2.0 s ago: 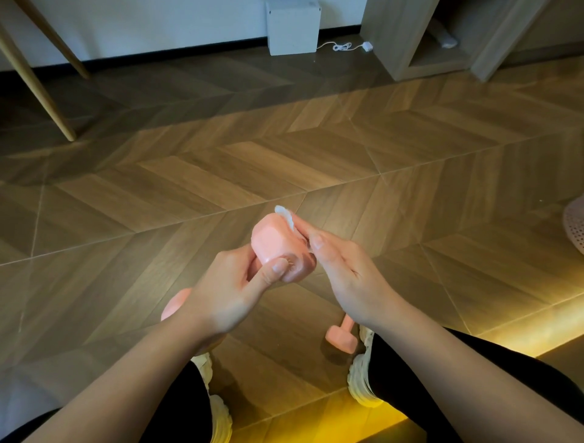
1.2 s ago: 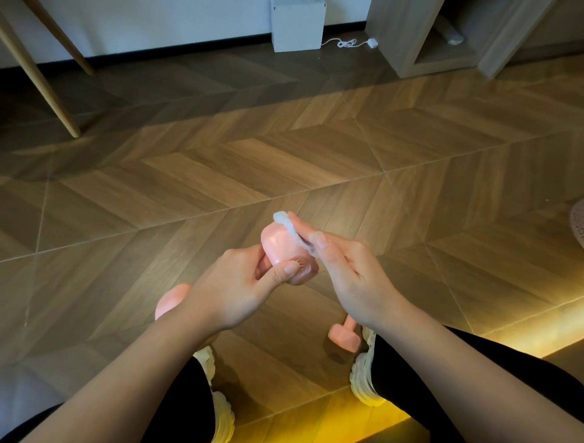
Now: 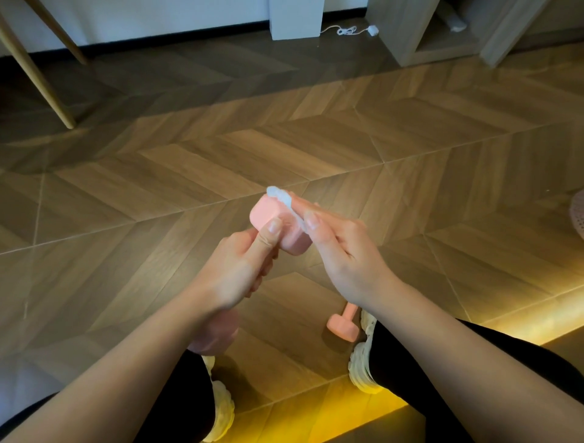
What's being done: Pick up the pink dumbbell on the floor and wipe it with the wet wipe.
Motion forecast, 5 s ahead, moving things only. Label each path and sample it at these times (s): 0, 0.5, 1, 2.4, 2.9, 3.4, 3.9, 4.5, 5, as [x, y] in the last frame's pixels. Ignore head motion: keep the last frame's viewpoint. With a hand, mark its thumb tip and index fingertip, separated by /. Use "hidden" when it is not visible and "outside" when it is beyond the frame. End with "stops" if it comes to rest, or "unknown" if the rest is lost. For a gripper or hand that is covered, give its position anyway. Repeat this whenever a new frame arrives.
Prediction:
pink dumbbell: [260, 251] [255, 241] [254, 240] [265, 252] [256, 239] [261, 245] [242, 257] [255, 210] [222, 217]
white wet wipe: [287, 203] [296, 205] [300, 196] [291, 197] [307, 209] [295, 217] [313, 228] [326, 254] [273, 213]
left hand: [280, 215]/[274, 260] [269, 202]/[268, 253] [278, 220]/[266, 258] [299, 242]/[269, 265] [274, 202]/[271, 252] [291, 212]/[281, 256] [301, 288]/[277, 252] [256, 191]/[274, 217] [214, 181]/[204, 198]
right hand: [309, 216]/[285, 198] [313, 214]/[290, 195] [319, 210]/[288, 218] [320, 200]/[288, 223] [322, 205]/[288, 219] [316, 217]/[288, 208] [286, 250]/[281, 242] [305, 215]/[301, 234] [270, 246]/[263, 209]

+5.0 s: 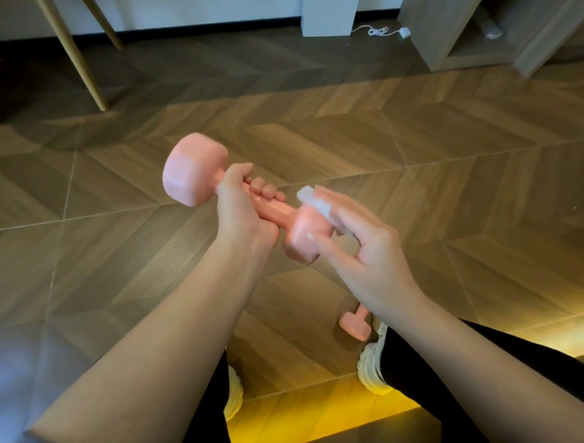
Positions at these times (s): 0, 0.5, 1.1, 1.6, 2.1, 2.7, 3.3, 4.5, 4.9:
pink dumbbell: [260, 203] [269, 208] [263, 209] [270, 209] [265, 207] [271, 212] [266, 209] [259, 212] [266, 211]
white wet wipe: [315, 201] [331, 226] [325, 226] [329, 249] [318, 252] [323, 258] [330, 259] [307, 262] [312, 255]
left hand: [256, 167]/[246, 183] [271, 169]/[259, 184] [263, 171]/[251, 186] [272, 167]/[259, 183] [263, 167]/[253, 181] [272, 174]/[259, 188] [265, 170]/[253, 185] [252, 173]/[246, 188] [261, 172]/[254, 188]
right hand: [310, 232]/[305, 197] [314, 229]/[302, 222] [323, 221]/[320, 204] [319, 226]/[295, 236] [317, 237]/[307, 218] [315, 224]/[303, 232] [318, 239]/[306, 224] [293, 248]/[306, 207] [322, 215]/[308, 208]

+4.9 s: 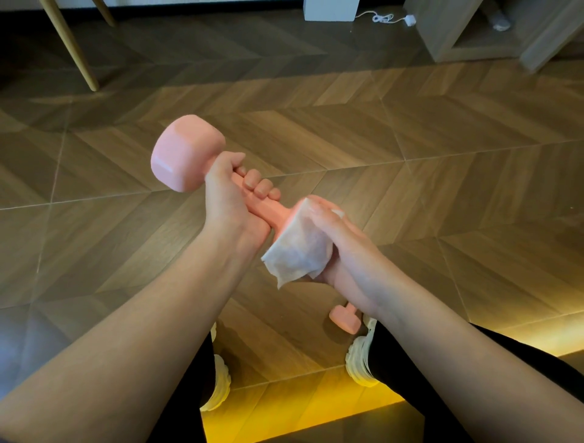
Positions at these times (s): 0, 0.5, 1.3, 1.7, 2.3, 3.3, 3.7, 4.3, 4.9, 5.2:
white wet wipe: [298, 247] [309, 246] [299, 256] [305, 240] [304, 251] [298, 251] [302, 246] [305, 252] [300, 238] [320, 212]
right hand: [310, 205]/[297, 199] [301, 228]/[292, 207] [295, 237]/[298, 197] [316, 207]/[297, 207] [304, 223]/[290, 213] [292, 218]/[300, 203] [299, 217]/[298, 201] [299, 224]/[299, 201] [297, 225]/[290, 213] [320, 198]/[294, 209]

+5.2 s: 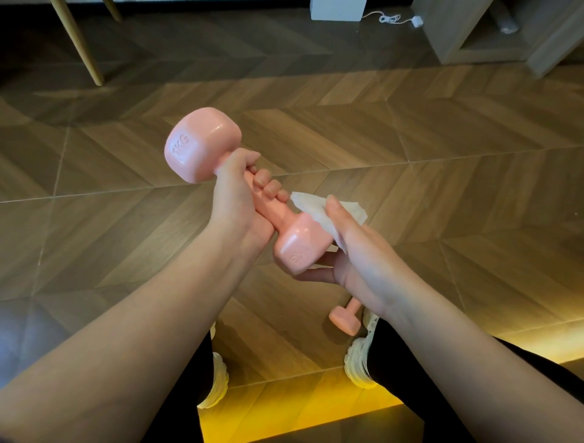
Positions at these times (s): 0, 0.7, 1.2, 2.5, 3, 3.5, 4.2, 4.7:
white wet wipe: [323, 212] [324, 216] [307, 226] [323, 209] [327, 208] [323, 211] [312, 210] [314, 204]
left hand: [262, 158]/[251, 173] [259, 152]/[246, 169] [252, 156]/[238, 171] [254, 155]/[241, 173] [256, 154]/[243, 169] [264, 153]/[255, 168] [252, 153]/[242, 174] [262, 152]/[251, 172]
right hand: [324, 198]/[297, 208] [307, 225]/[290, 210] [291, 243]/[279, 223] [309, 215]/[285, 210] [306, 215]/[285, 210] [311, 219]/[294, 206] [303, 210]/[285, 215] [319, 205]/[291, 219]

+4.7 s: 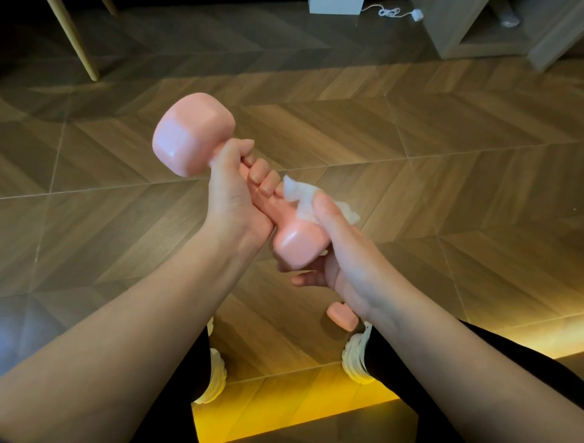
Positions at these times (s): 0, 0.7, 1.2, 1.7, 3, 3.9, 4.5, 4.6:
pink dumbbell: [255, 192] [261, 183] [246, 189] [244, 187] [245, 191] [258, 193] [249, 188] [253, 189]
white wet wipe: [308, 199] [328, 205] [316, 208] [313, 210] [309, 213] [313, 207] [299, 214] [305, 208]
left hand: [256, 146]/[244, 166] [270, 144]/[261, 154] [249, 148]/[234, 162] [248, 147]/[232, 163] [243, 149]/[233, 166] [263, 152]/[249, 170] [251, 149]/[239, 170] [258, 150]/[244, 168]
right hand: [313, 199]/[286, 214] [316, 203]/[296, 206] [296, 218]/[288, 195] [303, 222]/[281, 208] [294, 222]/[277, 208] [302, 204]/[290, 206] [280, 233]/[291, 202] [289, 217]/[294, 204]

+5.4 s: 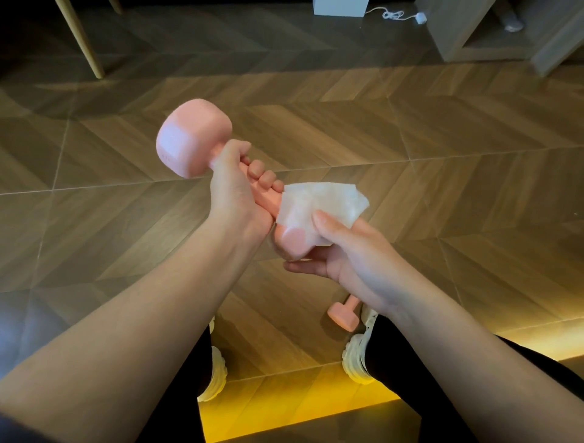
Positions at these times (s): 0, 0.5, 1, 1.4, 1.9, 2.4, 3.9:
white wet wipe: [319, 209] [321, 210] [326, 205] [301, 216] [321, 207] [321, 208] [275, 243]
left hand: [254, 148]/[244, 165] [255, 147]/[244, 163] [260, 144]/[247, 162] [254, 149]/[239, 169] [259, 143]/[253, 161] [257, 146]/[245, 165] [277, 171]/[262, 180]
right hand: [308, 213]/[292, 205] [310, 217]/[294, 208] [320, 206]/[296, 207] [287, 236]/[294, 202] [310, 213]/[298, 205] [310, 213]/[297, 204] [293, 276]/[278, 237]

